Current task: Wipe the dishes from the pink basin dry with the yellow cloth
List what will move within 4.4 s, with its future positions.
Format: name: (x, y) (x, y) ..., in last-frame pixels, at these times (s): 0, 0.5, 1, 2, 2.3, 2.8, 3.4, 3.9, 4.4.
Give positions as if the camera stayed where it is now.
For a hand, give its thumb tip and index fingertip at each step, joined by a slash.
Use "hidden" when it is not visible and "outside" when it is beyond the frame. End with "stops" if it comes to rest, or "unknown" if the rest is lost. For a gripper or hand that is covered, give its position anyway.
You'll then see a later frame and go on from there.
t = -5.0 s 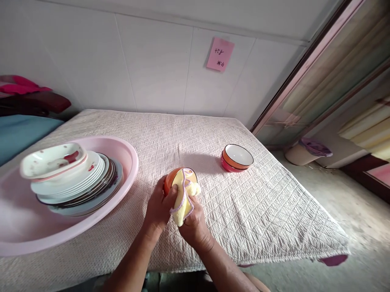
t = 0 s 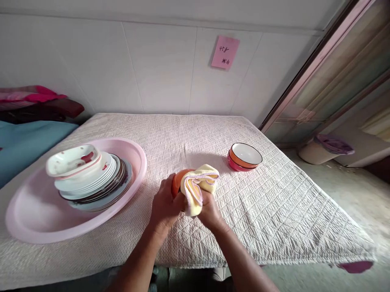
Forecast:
orange bowl with white interior: (188, 188) (190, 187) (188, 186) (198, 185) (192, 186) (198, 184) (201, 182) (202, 184) (193, 183)
yellow cloth: (209, 180) (215, 176) (200, 173) (216, 175) (209, 173) (218, 173) (224, 177) (221, 178) (215, 180)

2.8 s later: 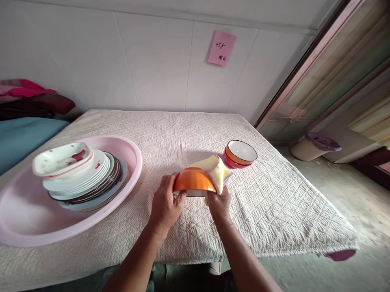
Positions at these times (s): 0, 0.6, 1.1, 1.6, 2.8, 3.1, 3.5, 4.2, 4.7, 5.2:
orange bowl with white interior: (194, 182) (198, 180) (198, 181) (190, 181) (191, 175) (200, 183) (200, 190) (187, 172) (234, 144) (249, 143)
yellow cloth: (214, 170) (220, 174) (217, 175) (211, 177) (216, 181) (222, 180) (221, 178) (206, 190) (201, 186) (200, 187)
left hand: (182, 187)/(180, 174) (185, 186)/(183, 177) (186, 183)/(188, 184) (178, 179)/(182, 178) (185, 185)/(183, 186) (196, 192)/(196, 199) (195, 193)/(193, 198) (184, 183)/(183, 187) (219, 155)/(217, 162) (241, 141)/(236, 142)
right hand: (207, 185)/(208, 175) (206, 184)/(208, 176) (201, 188)/(202, 179) (200, 188)/(200, 179) (206, 188)/(206, 176) (217, 192)/(211, 184) (216, 195)/(212, 184) (207, 201)/(200, 191) (209, 200)/(205, 191) (206, 199)/(202, 193)

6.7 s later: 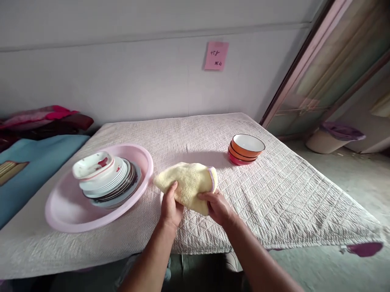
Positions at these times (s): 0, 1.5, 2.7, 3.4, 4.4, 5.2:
yellow cloth: (189, 185) (178, 214) (191, 204) (189, 209) (217, 190) (206, 183)
small white dish with red figure: (92, 164) (92, 164) (99, 164) hidden (182, 190) (194, 190)
left hand: (178, 181)/(180, 176) (155, 190)/(166, 188) (89, 172)/(83, 171) unknown
right hand: (199, 196)/(195, 188) (190, 207)/(187, 196) (191, 198)/(190, 193) (189, 201)/(188, 200) (218, 183)/(217, 179) (201, 188)/(198, 185)

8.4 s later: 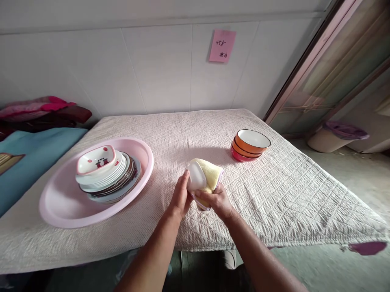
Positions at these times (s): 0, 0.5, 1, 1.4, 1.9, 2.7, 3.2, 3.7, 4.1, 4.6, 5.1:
yellow cloth: (208, 178) (204, 179) (210, 180) (203, 177) (206, 178) (204, 178) (203, 176) (202, 174) (201, 173) (227, 166) (204, 175)
small white dish with red figure: (196, 176) (187, 181) (196, 178) (188, 180) (192, 179) (187, 181) (189, 179) (186, 179) (186, 176) (190, 178) (189, 177)
left hand: (187, 169)/(199, 171) (182, 170)/(196, 174) (196, 176)/(195, 173) (183, 170)/(197, 171) (186, 171)/(200, 173) (180, 169)/(195, 170) (187, 172)/(198, 175) (183, 171)/(191, 170) (183, 169)/(192, 168) (179, 170)/(188, 169) (193, 177)/(194, 180)
right hand: (195, 192)/(195, 186) (187, 202)/(186, 191) (199, 194)/(198, 187) (191, 199)/(192, 193) (193, 198)/(194, 194) (196, 199)/(199, 202) (198, 197)/(198, 198) unknown

